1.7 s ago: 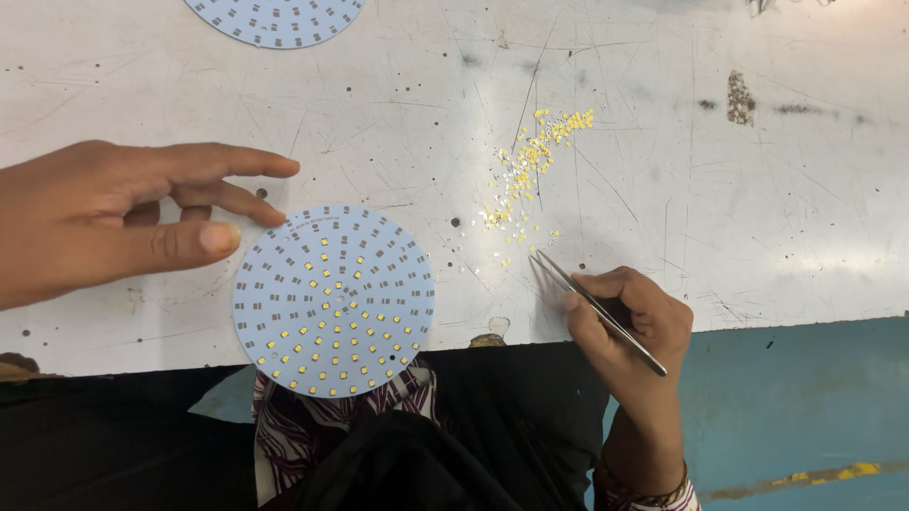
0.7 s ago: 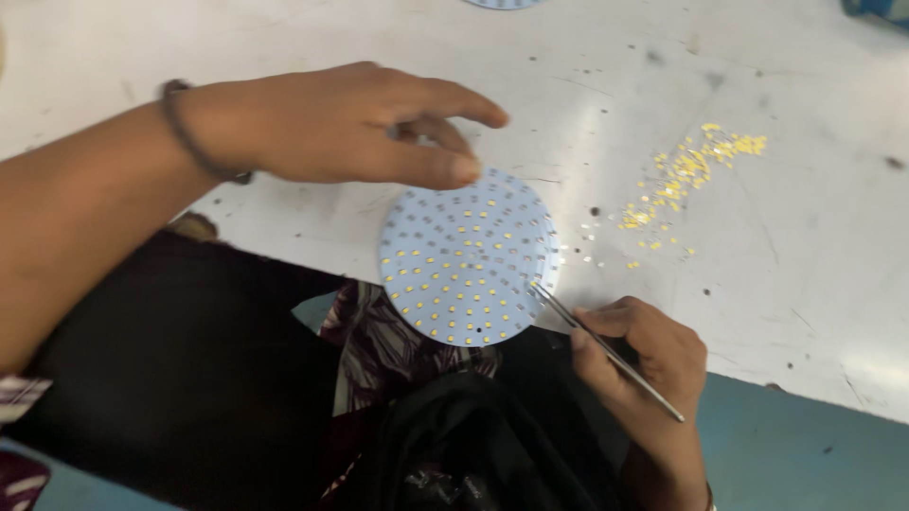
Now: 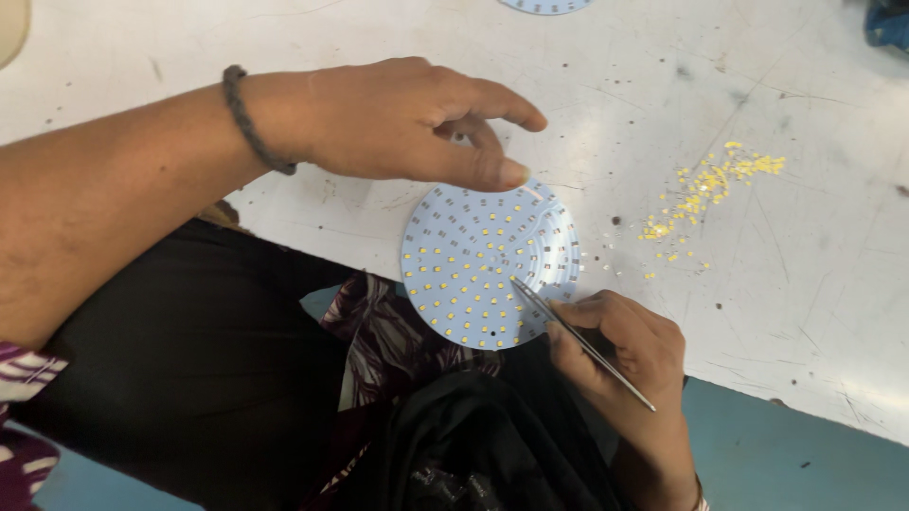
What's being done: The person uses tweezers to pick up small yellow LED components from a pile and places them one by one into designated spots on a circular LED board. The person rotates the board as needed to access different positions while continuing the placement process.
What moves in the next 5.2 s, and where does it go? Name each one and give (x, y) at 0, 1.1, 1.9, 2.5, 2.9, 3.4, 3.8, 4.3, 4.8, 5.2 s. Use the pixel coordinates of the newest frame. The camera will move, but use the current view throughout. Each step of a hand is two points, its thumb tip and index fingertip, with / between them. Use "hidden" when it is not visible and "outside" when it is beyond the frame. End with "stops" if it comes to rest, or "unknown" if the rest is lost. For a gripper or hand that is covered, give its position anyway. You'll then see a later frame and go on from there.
metal tweezers: (584, 343) (725, 349) (727, 348) (606, 314) (595, 302) (689, 340) (725, 359) (719, 353) (724, 349) (714, 358)
round pale blue LED board: (490, 263) (506, 264) (510, 264) (493, 267) (483, 266) (486, 273) (492, 267) stops
tiny yellow LED chip: hidden (662, 275) (668, 271) (514, 274) (502, 269) hidden hidden hidden hidden hidden
tiny yellow LED chip: hidden hidden hidden hidden hidden hidden (650, 278) (650, 278) (650, 278) (631, 285)
left hand: (508, 189)/(527, 121) (493, 194)/(518, 131) (505, 190)/(529, 128) (526, 203)/(536, 132) (531, 206)/(541, 131) (521, 208)/(536, 137) (496, 204)/(525, 141) (499, 206)/(527, 141) (496, 204)/(524, 140) (508, 205)/(534, 140)
right hand: (553, 325)/(568, 317) (695, 325)/(712, 322) (700, 323)/(714, 315) (572, 310)/(572, 290) (560, 302)/(560, 280) (645, 314)/(655, 305) (697, 333)/(708, 327) (686, 328)/(705, 324) (693, 325)/(708, 317) (674, 331)/(685, 325)

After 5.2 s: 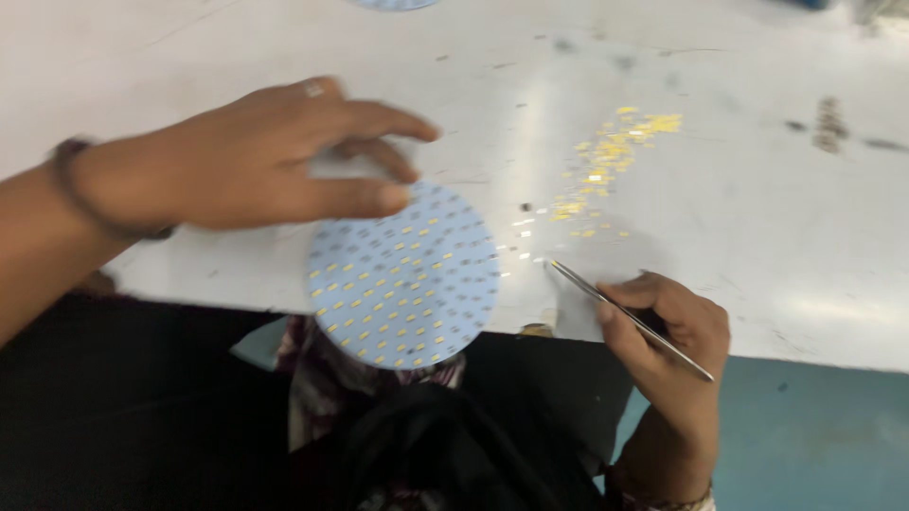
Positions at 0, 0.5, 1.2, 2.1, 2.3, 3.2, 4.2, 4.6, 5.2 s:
metal tweezers: (632, 321) (534, 318) (633, 306) (651, 303) (646, 299) (538, 337) (656, 308) (651, 304) (651, 299)
tiny yellow LED chip: (550, 263) (445, 284) hidden hidden hidden hidden hidden hidden hidden
tiny yellow LED chip: hidden hidden hidden (580, 239) (578, 234) (449, 293) hidden hidden hidden
left hand: (394, 208)/(422, 135) (401, 213)/(423, 134) (383, 220)/(410, 133) (366, 221)/(388, 128) (367, 221)/(385, 129) (390, 228)/(406, 133) (363, 229)/(385, 129) (366, 228)/(390, 129) (373, 231)/(394, 130)
right hand: (593, 302)/(603, 294) (498, 316)/(502, 296) (595, 282)/(599, 271) (617, 282)/(630, 272) (616, 281)/(627, 270) (500, 331)/(507, 309) (626, 287)/(637, 278) (620, 284)/(633, 274) (625, 281)/(632, 268)

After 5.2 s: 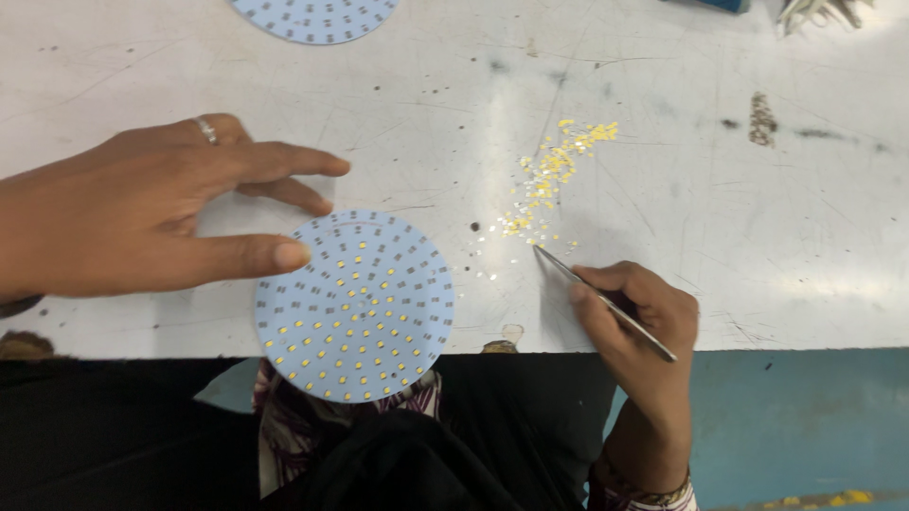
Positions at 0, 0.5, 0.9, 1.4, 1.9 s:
metal tweezers: (605, 302) (602, 301) (606, 297) (504, 355) (528, 339)
tiny yellow LED chip: (535, 244) (533, 242) (534, 238) (417, 319) hidden
right hand: (579, 287)/(585, 274) (576, 281)/(584, 269) (579, 283)/(585, 270) (467, 353)/(477, 333) (492, 335)/(501, 322)

